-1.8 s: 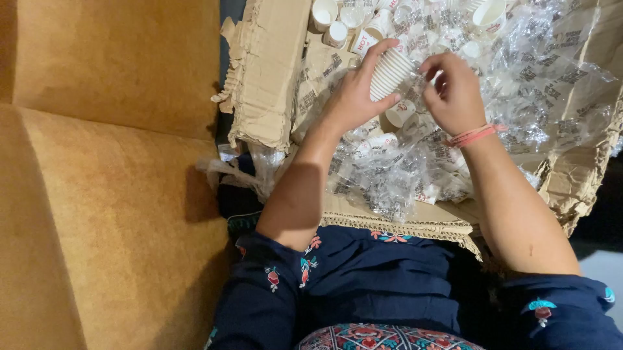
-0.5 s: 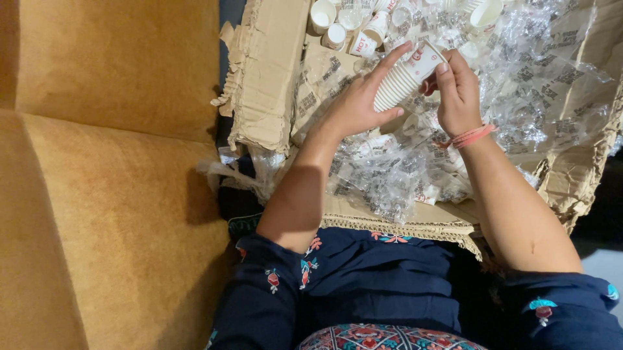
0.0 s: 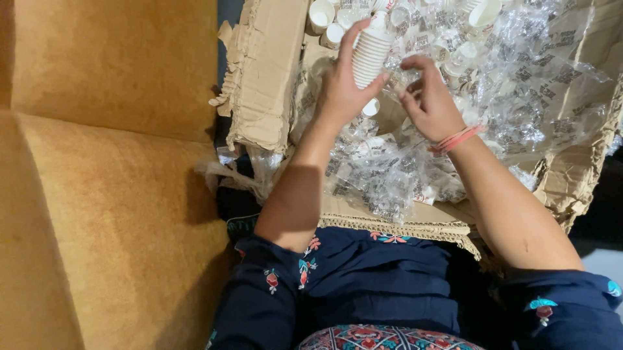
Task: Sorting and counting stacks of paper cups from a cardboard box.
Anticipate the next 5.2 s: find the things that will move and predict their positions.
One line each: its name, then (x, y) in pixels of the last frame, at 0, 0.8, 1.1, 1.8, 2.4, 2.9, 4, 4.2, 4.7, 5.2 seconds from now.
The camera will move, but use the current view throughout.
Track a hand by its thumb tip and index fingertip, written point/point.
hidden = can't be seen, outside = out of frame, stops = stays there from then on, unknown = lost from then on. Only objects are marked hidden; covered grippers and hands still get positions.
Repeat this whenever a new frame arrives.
tall stack of white paper cups: (369, 60) (375, 67) (386, 83) (390, 81) (380, 64) (378, 64) (386, 75) (385, 77) (382, 71) (383, 70)
white paper cup with red print: (370, 106) (394, 97) (422, 60) hidden hidden hidden hidden hidden hidden hidden
white paper cup with red print: hidden hidden hidden hidden hidden hidden (447, 48) (435, 47) hidden hidden
left hand: (387, 73)/(363, 22) (385, 84)/(372, 28) (397, 107)/(396, 39) (396, 107)/(401, 45) (391, 84)/(377, 25) (391, 87)/(376, 26) (397, 101)/(395, 37) (397, 105)/(395, 41) (395, 97)/(384, 31) (393, 95)/(384, 30)
right hand: (400, 93)/(406, 64) (392, 106)/(397, 92) (432, 62)/(428, 64) (398, 91)/(401, 71) (387, 124)/(384, 80) (428, 95)/(436, 66) (444, 50)/(475, 11) (440, 50)/(455, 28) (430, 55)/(434, 47) (401, 113)/(398, 78)

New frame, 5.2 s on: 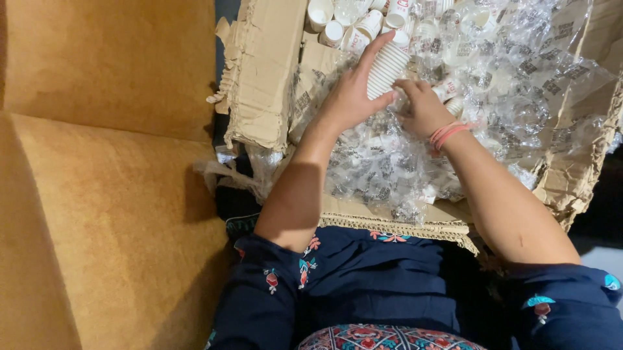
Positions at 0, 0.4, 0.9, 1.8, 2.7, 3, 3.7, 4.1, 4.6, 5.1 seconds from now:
tall stack of white paper cups: (385, 72) (384, 73) (386, 75) (389, 85) stops
white paper cup with red print: hidden (405, 106) (434, 48) (426, 59) (412, 70) (411, 70) (410, 70) (410, 70) (409, 71) (429, 56)
left hand: (394, 97)/(387, 32) (395, 99)/(389, 34) (396, 100)/(390, 36) (399, 113)/(403, 49) (399, 117)/(406, 54) (397, 117)/(405, 54) stops
right hand: (401, 116)/(398, 80) (396, 113)/(392, 98) (448, 59)/(459, 43) (445, 66)/(451, 54) (425, 80)/(424, 66) (423, 81)/(421, 67) (421, 80)/(420, 68) (421, 80)/(420, 67) (419, 79)/(420, 69) (445, 64)/(446, 61)

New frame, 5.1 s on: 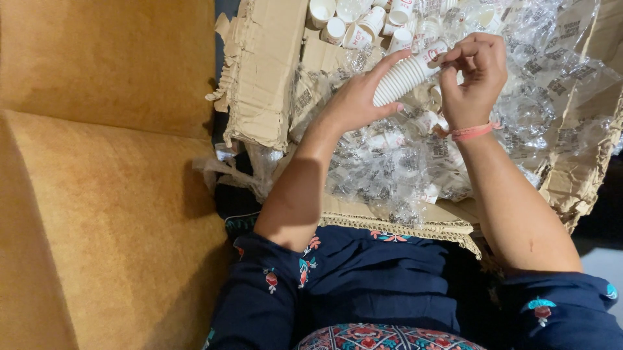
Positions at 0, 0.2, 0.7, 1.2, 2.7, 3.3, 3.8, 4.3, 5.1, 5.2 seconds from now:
tall stack of white paper cups: (396, 82) (393, 83) (395, 86) (393, 73) (391, 68) (392, 69) stops
white paper cup with red print: (433, 55) (411, 68) hidden hidden hidden hidden hidden hidden hidden hidden
short stack of printed paper cups: hidden hidden hidden hidden (439, 52) (437, 39) stops
left hand: (400, 111)/(405, 50) (401, 114)/(407, 49) (403, 114)/(406, 52) (404, 98)/(400, 39) (403, 89)/(395, 30) (405, 92)/(399, 32) stops
right hand: (449, 63)/(451, 60) (433, 76)/(427, 69) (430, 85)/(417, 74) (425, 105)/(426, 84) (460, 54)/(456, 61) (456, 49)/(442, 53) (457, 48)/(443, 52) (458, 51)/(443, 53) (458, 52)/(445, 58) (458, 51)/(451, 59)

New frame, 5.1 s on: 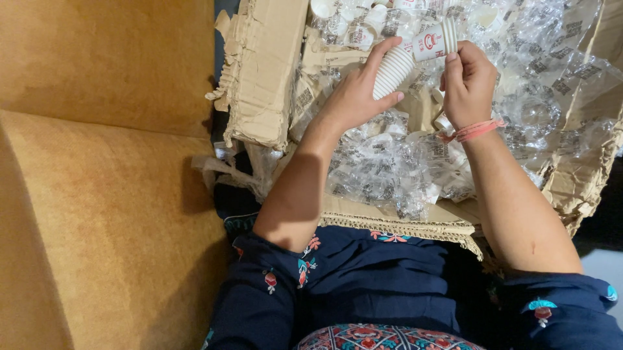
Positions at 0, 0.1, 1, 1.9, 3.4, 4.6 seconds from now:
tall stack of white paper cups: (391, 73) (391, 73) (392, 75) (396, 82) (397, 80) (401, 82)
short stack of printed paper cups: (434, 41) (435, 41) (440, 45) (428, 57) (427, 59) hidden
left hand: (399, 97)/(395, 38) (400, 96)/(395, 37) (400, 99)/(398, 40) (407, 110)/(410, 44) (406, 110)/(410, 41) (408, 114)/(416, 45)
right hand: (453, 53)/(441, 58) (453, 52)/(447, 60) (456, 53)/(444, 51) (443, 61)/(444, 55) (436, 70)/(438, 62) (416, 88)/(416, 80)

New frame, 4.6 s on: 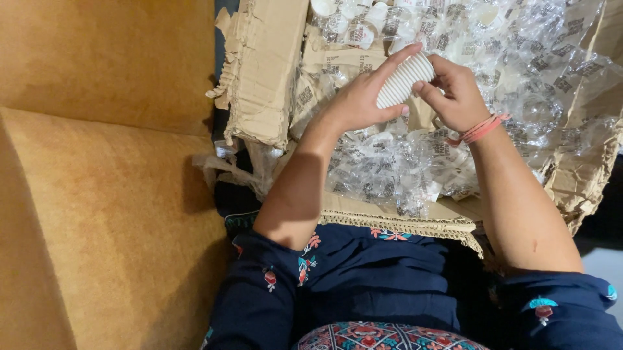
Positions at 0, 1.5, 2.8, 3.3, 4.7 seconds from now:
tall stack of white paper cups: (401, 82) (409, 56) (404, 70) (404, 70) (409, 65)
left hand: (409, 113)/(415, 44) (404, 87)/(395, 45) (399, 96)/(400, 51) (401, 95)/(399, 49) (390, 82)/(396, 39)
right hand: (416, 88)/(416, 79) (434, 65)/(442, 15) (409, 94)/(426, 57) (407, 93)/(421, 53) (412, 80)/(434, 52)

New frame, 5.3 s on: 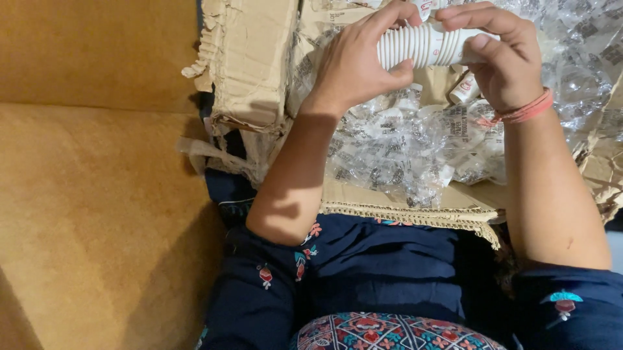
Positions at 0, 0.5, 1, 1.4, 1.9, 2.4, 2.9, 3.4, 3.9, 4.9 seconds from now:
tall stack of white paper cups: (428, 47) (426, 59) (431, 88) (432, 84) (419, 70) (419, 66) (418, 62) (420, 57) (419, 60) (420, 66)
left hand: (405, 63)/(416, 24) (395, 73)/(418, 6) (402, 101)/(437, 45) (403, 93)/(431, 34) (411, 88)/(433, 25) (406, 79)/(425, 14) (407, 73)/(414, 9) (408, 67)/(409, 1) (406, 71)/(414, 12) (416, 80)/(423, 22)
right hand: (469, 46)/(455, 23) (469, 43)/(428, 31) (426, 70)/(408, 94) (432, 71)/(411, 78) (428, 86)/(426, 56) (426, 90)/(429, 53) (424, 86)/(435, 47) (426, 82)/(441, 43) (423, 85)/(431, 39) (418, 88)/(439, 45)

